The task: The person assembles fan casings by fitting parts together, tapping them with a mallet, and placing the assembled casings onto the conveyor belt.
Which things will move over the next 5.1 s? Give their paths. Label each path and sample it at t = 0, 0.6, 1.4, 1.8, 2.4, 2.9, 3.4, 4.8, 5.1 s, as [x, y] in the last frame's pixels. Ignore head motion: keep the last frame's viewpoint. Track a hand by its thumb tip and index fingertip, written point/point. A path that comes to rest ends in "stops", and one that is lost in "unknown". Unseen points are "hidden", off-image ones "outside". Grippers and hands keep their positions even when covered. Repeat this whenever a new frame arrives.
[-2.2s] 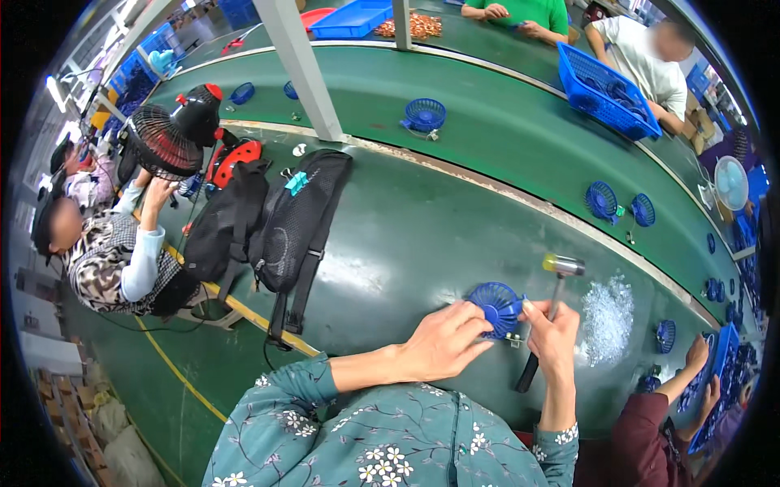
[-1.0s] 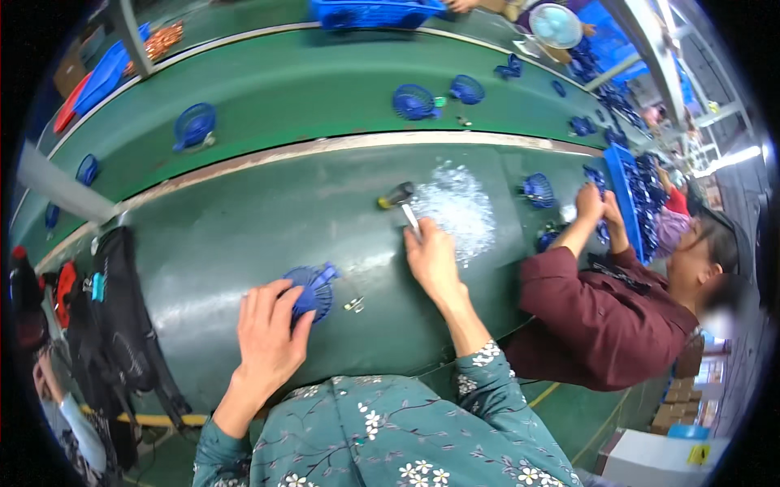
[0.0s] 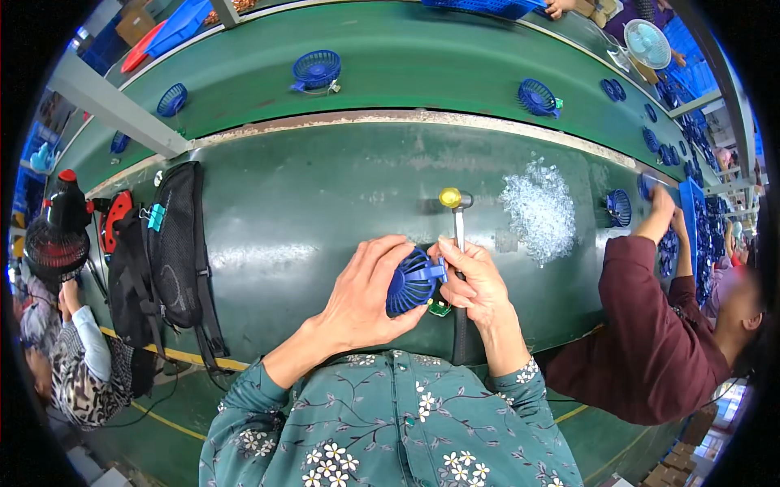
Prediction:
mallet with yellow tip and black handle: [461, 265] [459, 268] [468, 241] [462, 244] [451, 216] [414, 226] [432, 223] [439, 282] [433, 283]
blue fan casing with wired circuit board: [411, 282] [406, 280] [323, 146] [463, 74] stops
blue fan casing with wired circuit board: [172, 100] [172, 100] [172, 100] [172, 100] [209, 198] [311, 262] [315, 266] [302, 277] [312, 278]
left hand: [414, 304]/[411, 246] [414, 303]/[406, 243] [330, 164]/[321, 140] [244, 109]/[227, 104] [322, 215]/[327, 219] [362, 302]/[360, 304] [367, 259]/[383, 256] [390, 261]/[391, 252] [392, 254]/[402, 259]
right hand: [447, 240]/[434, 256] [442, 250]/[427, 260] [442, 233]/[441, 231] [438, 235]/[435, 235] [430, 198]/[425, 195] [391, 227]/[394, 227] [406, 222]/[419, 226] [422, 281]/[422, 276] [413, 276]/[409, 266]

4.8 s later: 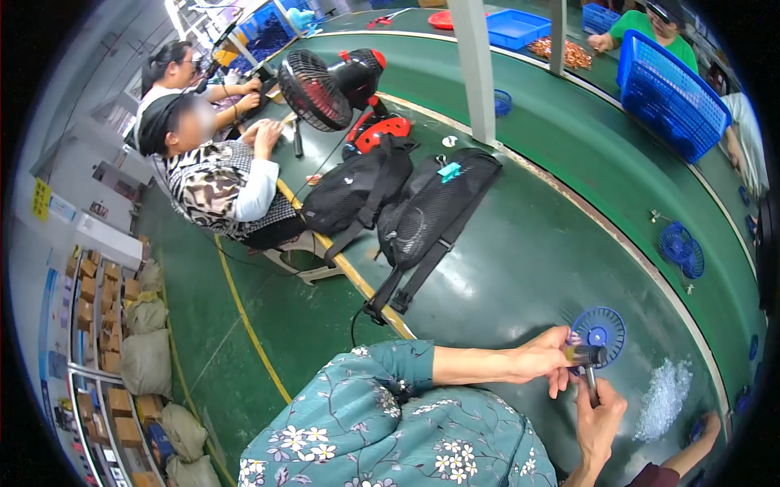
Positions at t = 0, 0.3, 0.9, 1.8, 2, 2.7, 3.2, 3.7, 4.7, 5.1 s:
mallet with yellow tip and black handle: [594, 396] [592, 393] [624, 375] [629, 404] [648, 394] [649, 405] [614, 400] [609, 395] [637, 405] [720, 360]
blue fan casing with wired circuit board: [676, 242] [676, 242] [676, 242] [676, 242] [676, 242] [676, 242] [676, 242] [676, 242] [676, 242] [729, 323]
blue fan casing with wired circuit board: [597, 336] [597, 340] [581, 364] [597, 359] [594, 356] [583, 360] [616, 389] [621, 384] [662, 389] [636, 326]
left hand: [582, 358]/[582, 352] [583, 354]/[585, 362] [566, 391]/[569, 383] [548, 379]/[566, 371] [552, 371]/[563, 363] [554, 383]/[573, 337] [561, 403]/[598, 361] [569, 404]/[605, 360] [599, 398]/[643, 363] [585, 345]/[617, 319]
right hand: [585, 387]/[588, 384] [585, 379]/[589, 371] [614, 358]/[610, 369] [629, 390]/[624, 398] [646, 386]/[646, 391] [647, 394]/[646, 403] [620, 381]/[610, 382] [615, 374]/[601, 377] [633, 387]/[631, 378] [727, 327]/[722, 345]

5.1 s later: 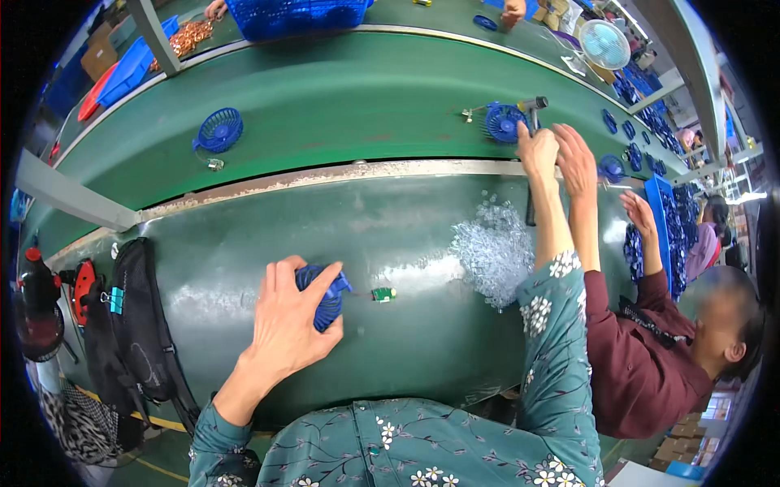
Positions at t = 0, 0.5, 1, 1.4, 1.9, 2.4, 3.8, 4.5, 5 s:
mallet with yellow tip and black handle: [534, 152] [477, 159] [404, 362] [385, 394] [382, 390] [392, 356] [395, 345] [410, 329] [436, 316]
blue fan casing with wired circuit board: [505, 122] [477, 149] [477, 149] [477, 149] [477, 149] [477, 149] [477, 149] hidden hidden
blue fan casing with wired circuit board: [317, 296] [311, 319] [263, 329] [247, 339] [263, 346] [340, 368] [342, 354] [338, 351] [321, 292]
left hand: [331, 319]/[334, 267] [320, 335]/[318, 287] [270, 352]/[247, 313] [261, 365]/[228, 332] [273, 378]/[240, 347] [344, 403]/[326, 363] [348, 384]/[320, 339] [321, 336]/[324, 335] [300, 318]/[289, 300]
right hand: [511, 122]/[522, 139] [463, 155]/[470, 162] [377, 365]/[378, 363] [362, 403]/[365, 396] [359, 397]/[363, 393] [368, 343]/[363, 351] [358, 351]/[352, 333] [375, 335]/[374, 329] [395, 313]/[390, 302]

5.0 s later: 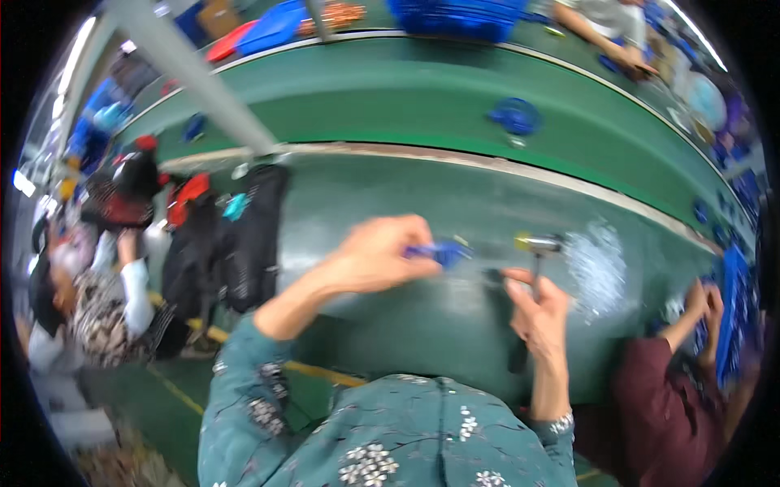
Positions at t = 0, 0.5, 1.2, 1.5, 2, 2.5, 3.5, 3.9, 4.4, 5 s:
mallet with yellow tip and black handle: [534, 296] [487, 303] [499, 303] [499, 306] [502, 304] [498, 306] [504, 305] [506, 305] [505, 293] [510, 290]
blue fan casing with wired circuit board: [436, 253] [513, 134] stops
left hand: [424, 261]/[415, 246] [386, 177]/[371, 199] [398, 216]/[389, 230] [401, 214]/[389, 233] [401, 207]/[388, 223] [411, 166]/[403, 147] [330, 171]/[367, 176] [452, 307]/[462, 297] outside outside
right hand: [501, 284]/[497, 275] [469, 287]/[467, 295] [479, 289]/[474, 293] [480, 289]/[475, 294] [482, 290]/[478, 295] [481, 291]/[475, 296] [487, 286]/[480, 292] [490, 284]/[485, 289] [488, 285]/[482, 291] [490, 281]/[486, 286]

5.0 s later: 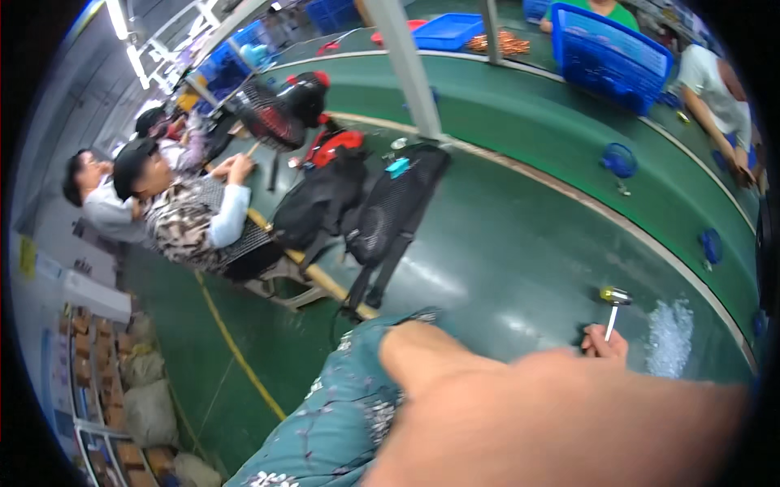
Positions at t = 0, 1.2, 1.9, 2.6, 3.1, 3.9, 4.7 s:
mallet with yellow tip and black handle: [606, 341] [597, 346] [603, 346] [601, 347] [604, 350] [639, 425] [568, 442]
left hand: outside [225, 477]/[234, 486] unknown
right hand: [594, 326]/[588, 330] [591, 326]/[584, 328] [595, 330]/[589, 331] [595, 327]/[588, 331] [599, 328]/[592, 332] [671, 438]/[660, 416] outside

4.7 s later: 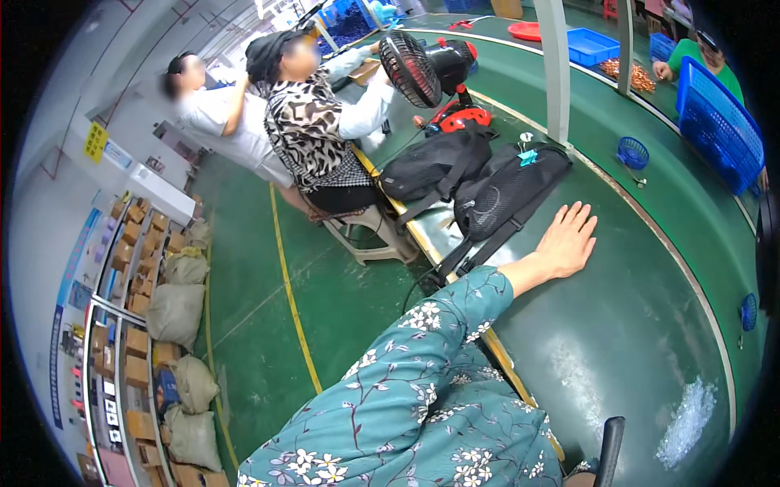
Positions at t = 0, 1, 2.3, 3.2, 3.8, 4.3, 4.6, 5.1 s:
mallet with yellow tip and black handle: [607, 463] [583, 456] outside outside outside outside outside hidden

